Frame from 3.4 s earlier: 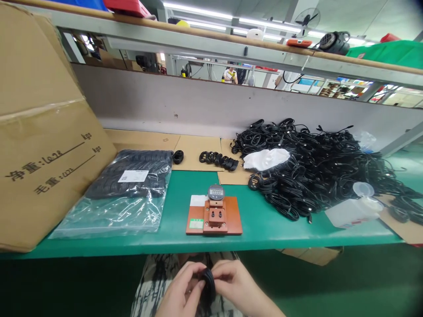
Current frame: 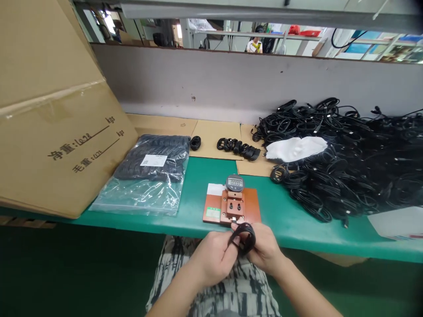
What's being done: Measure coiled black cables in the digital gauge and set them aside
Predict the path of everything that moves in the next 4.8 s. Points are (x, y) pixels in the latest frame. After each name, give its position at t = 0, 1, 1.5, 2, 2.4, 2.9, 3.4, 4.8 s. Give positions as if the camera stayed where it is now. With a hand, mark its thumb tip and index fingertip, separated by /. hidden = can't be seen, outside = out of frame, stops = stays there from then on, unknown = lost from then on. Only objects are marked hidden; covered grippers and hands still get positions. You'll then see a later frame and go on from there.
coiled black cable: (243, 239) (241, 234) (238, 230) (238, 229) (237, 229) (239, 229) (239, 230) (237, 227)
left hand: (236, 242)/(231, 253) (234, 235)/(227, 249) (237, 229)/(230, 247) (239, 228)/(233, 245) (238, 228)/(232, 245) (241, 228)/(240, 244) (239, 228)/(233, 246) (240, 227)/(228, 244)
right hand: (242, 239)/(233, 234) (242, 235)/(237, 239) (240, 230)/(235, 236) (241, 229)/(235, 233) (242, 228)/(241, 229) stops

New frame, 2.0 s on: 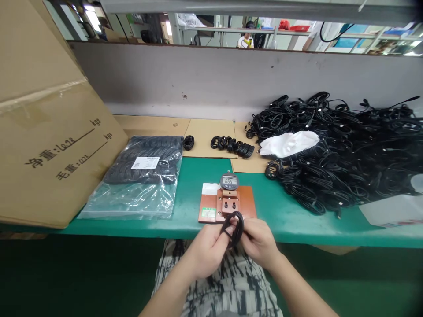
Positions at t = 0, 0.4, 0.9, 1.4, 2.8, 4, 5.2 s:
left hand: (234, 227)/(229, 245) (234, 228)/(228, 245) (236, 228)/(236, 243) (234, 227)/(229, 245) (236, 226)/(224, 243) (238, 228)/(226, 243) (233, 229)/(238, 239)
right hand: (237, 228)/(231, 232) (238, 227)/(236, 228) stops

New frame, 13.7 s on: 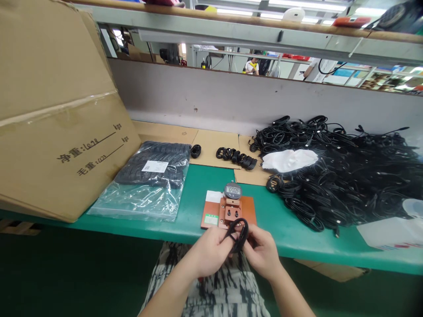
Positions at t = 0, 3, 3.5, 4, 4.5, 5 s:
coiled black cable: (238, 234) hidden (186, 181) (199, 146) stops
right hand: (240, 236)/(237, 238) (250, 195)/(249, 197) (243, 176)/(242, 181) stops

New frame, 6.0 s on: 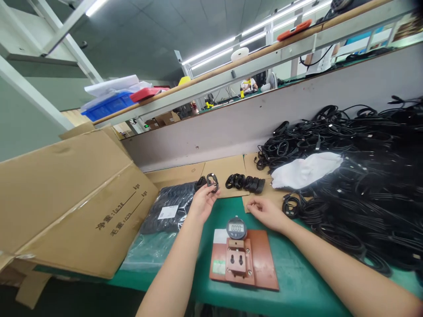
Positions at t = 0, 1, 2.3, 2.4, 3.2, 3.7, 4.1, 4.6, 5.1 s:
coiled black cable: (212, 182) (201, 266) (225, 300) (234, 311) (244, 311) (246, 305) (244, 297) (248, 297) (248, 293)
left hand: (216, 186)/(215, 186) (212, 270)/(209, 261) (222, 287)/(226, 278) (230, 294)/(234, 289) (244, 295)/(237, 302) (244, 281)/(239, 293) (241, 276)/(237, 286) (243, 276)/(239, 284) (245, 277)/(241, 285)

